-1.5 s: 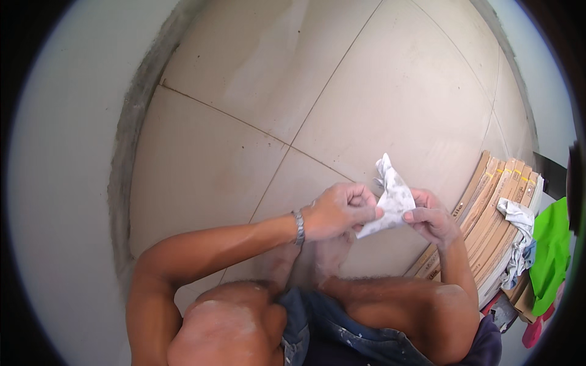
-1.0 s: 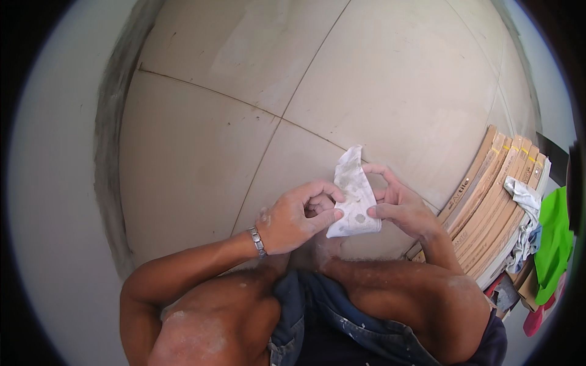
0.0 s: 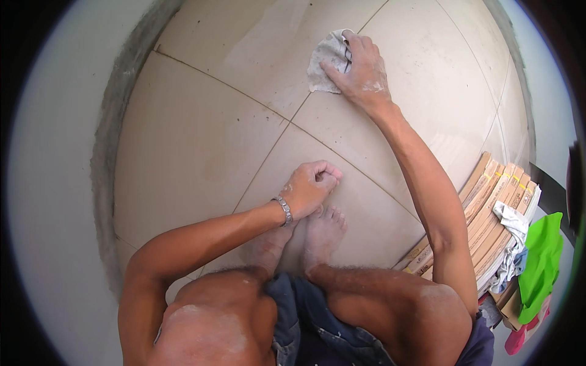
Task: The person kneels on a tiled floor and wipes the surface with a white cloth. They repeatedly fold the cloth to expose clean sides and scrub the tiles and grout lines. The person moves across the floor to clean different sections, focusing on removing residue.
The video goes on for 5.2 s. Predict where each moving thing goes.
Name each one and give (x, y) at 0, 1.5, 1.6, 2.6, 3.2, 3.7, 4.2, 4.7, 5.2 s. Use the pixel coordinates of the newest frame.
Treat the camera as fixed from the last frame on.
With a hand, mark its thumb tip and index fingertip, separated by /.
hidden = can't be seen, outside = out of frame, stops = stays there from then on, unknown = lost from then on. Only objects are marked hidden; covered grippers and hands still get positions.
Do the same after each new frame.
stained white wiping cloth: (330, 61) (307, 45) (305, 47) (295, 72) (280, 71) (284, 66) (294, 52) (273, 63) (295, 62)
left hand: (331, 179)/(334, 179) (305, 69)/(318, 52) (303, 72)/(317, 55) (278, 81)/(286, 84) (253, 71)/(253, 54) (191, 80)/(191, 66) (151, 174)/(146, 166) (151, 167)/(146, 159) (149, 165)/(144, 158)
right hand: (334, 58)/(345, 37) (325, 68)/(322, 38) (324, 72)/(320, 42) (404, 95)/(404, 78) (320, 98)/(297, 86) (289, 101)/(283, 93) (292, 84)/(287, 80) (283, 96)/(273, 91) (328, 76)/(327, 71)

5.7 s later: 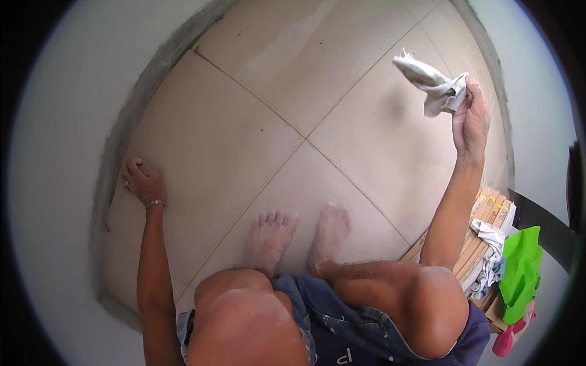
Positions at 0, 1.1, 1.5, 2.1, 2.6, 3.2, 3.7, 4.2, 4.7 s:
stained white wiping cloth: (435, 85) (175, 147) (169, 124) (177, 128) (185, 101) (198, 95) (202, 98) (211, 106) (220, 120)
left hand: (143, 168)/(140, 160) (168, 113)/(162, 112) (192, 102)/(178, 83) (195, 107)/(182, 89) (196, 76)/(186, 64) (193, 62)/(188, 51) (198, 67)/(196, 51) (211, 79)/(212, 56) (230, 98)/(238, 74)
right hand: (469, 79)/(457, 76) (309, 204)/(310, 208) (310, 215)/(309, 217) (309, 213)/(308, 215) (309, 211)/(308, 212) (311, 208)/(309, 211) (311, 206)/(310, 208) stops

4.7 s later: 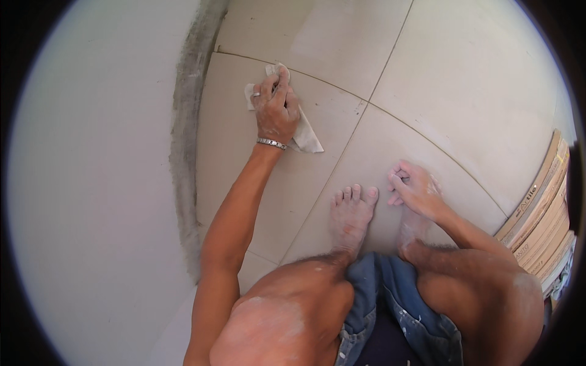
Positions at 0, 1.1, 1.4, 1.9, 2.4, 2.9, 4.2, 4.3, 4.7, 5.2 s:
stained white wiping cloth: (286, 110) (331, 119) (334, 120) (328, 131) (297, 204) (288, 157) (336, 118) (323, 124) (325, 145) (349, 146)
left hand: (289, 91)/(288, 70) (344, 126)/(360, 104) (347, 128)/(364, 108) (338, 144)/(356, 128) (294, 183)/(302, 180) (276, 149)/(294, 146) (330, 143)/(335, 120) (323, 137)/(323, 120) (331, 143)/(330, 131) (336, 133)/(332, 133)
right hand: (393, 175)/(394, 181) (390, 178)/(391, 182) (391, 178)/(391, 182) (390, 176)/(390, 181) (378, 177)/(376, 171) (368, 160)/(368, 170) (400, 158)/(400, 165) (400, 157)/(399, 164) (352, 142)/(358, 137) (370, 144)/(376, 150)

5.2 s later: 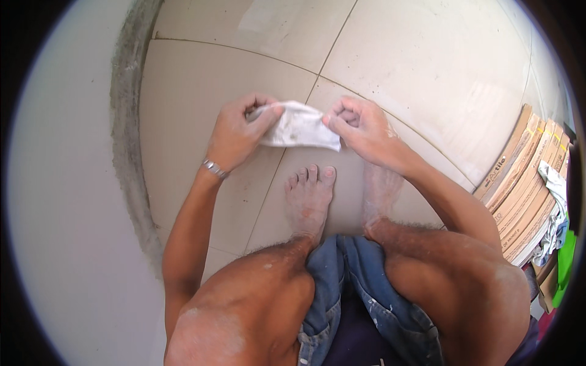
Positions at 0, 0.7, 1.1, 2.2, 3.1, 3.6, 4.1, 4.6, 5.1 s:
stained white wiping cloth: (298, 126) (280, 92) (354, 118) (434, 78) (405, 58) (378, 26) (374, 69) outside (214, 4)
left hand: (280, 113)/(274, 111) (266, 78)/(256, 79) (370, 119)/(373, 110) (403, 68)/(392, 37) (346, 41)/(334, 55) (369, 34)/(361, 41) (360, 71)/(363, 64) (269, 20)/(280, 19) (178, 161)/(173, 157)
right hand: (325, 122)/(331, 126) (292, 131)/(284, 93) (374, 80)/(368, 66) (455, 48)/(456, 61) (462, 63)/(472, 65) (373, 96)/(371, 73) (376, 29)/(370, 36) outside (191, 22)/(181, 20)

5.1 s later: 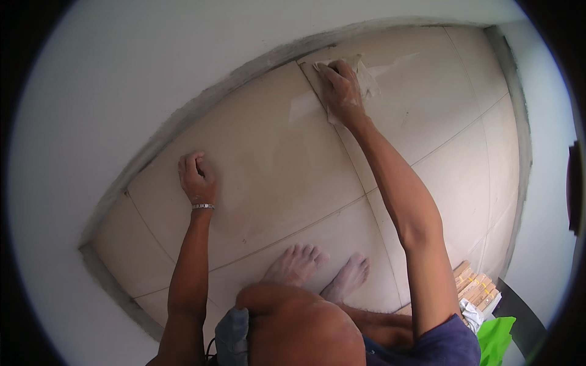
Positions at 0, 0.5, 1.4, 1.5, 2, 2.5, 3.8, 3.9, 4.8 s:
stained white wiping cloth: (348, 87) (336, 79) (352, 99) (354, 89) (360, 71) (346, 73) (336, 86) (336, 88) (345, 104)
right hand: (322, 78)/(318, 68) (305, 73)/(300, 64) (332, 95)/(329, 78) (336, 78)/(336, 62) (334, 61)/(331, 53) (325, 64)/(320, 56) (311, 80)/(303, 72) (312, 83)/(304, 74) (325, 94)/(319, 87)

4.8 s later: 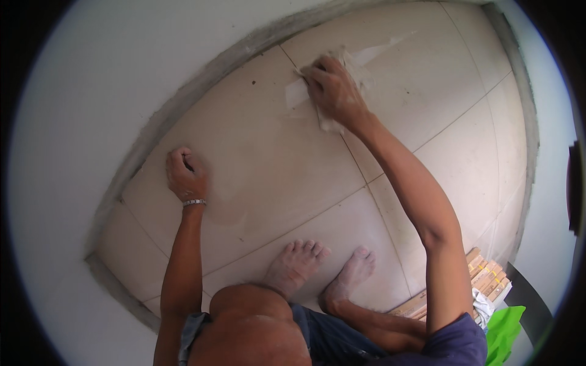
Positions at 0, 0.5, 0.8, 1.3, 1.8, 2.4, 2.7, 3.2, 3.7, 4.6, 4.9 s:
stained white wiping cloth: (337, 88) (321, 63) (323, 82) (390, 238) (427, 298) (373, 304) (369, 304) (365, 300) (365, 299) (371, 268) (360, 277)
left hand: (187, 157)/(187, 152) (188, 158)/(187, 152) (187, 157)/(187, 152) (204, 146)/(203, 133) (337, 171)/(337, 134) (318, 133)/(314, 94) (338, 185)/(352, 158) (290, 80)/(281, 52) (292, 98)/(287, 68) (346, 200)/(354, 173) (348, 246)/(363, 229)
right hand: (314, 79)/(307, 71) (295, 49)/(287, 43) (295, 79)/(288, 75) (392, 240)/(394, 241) (429, 262)/(425, 273) (359, 277)/(365, 292) (351, 281)/(354, 289) (353, 278)/(357, 286) (353, 277)/(356, 282) (374, 258)/(370, 255) (359, 267)/(355, 256)

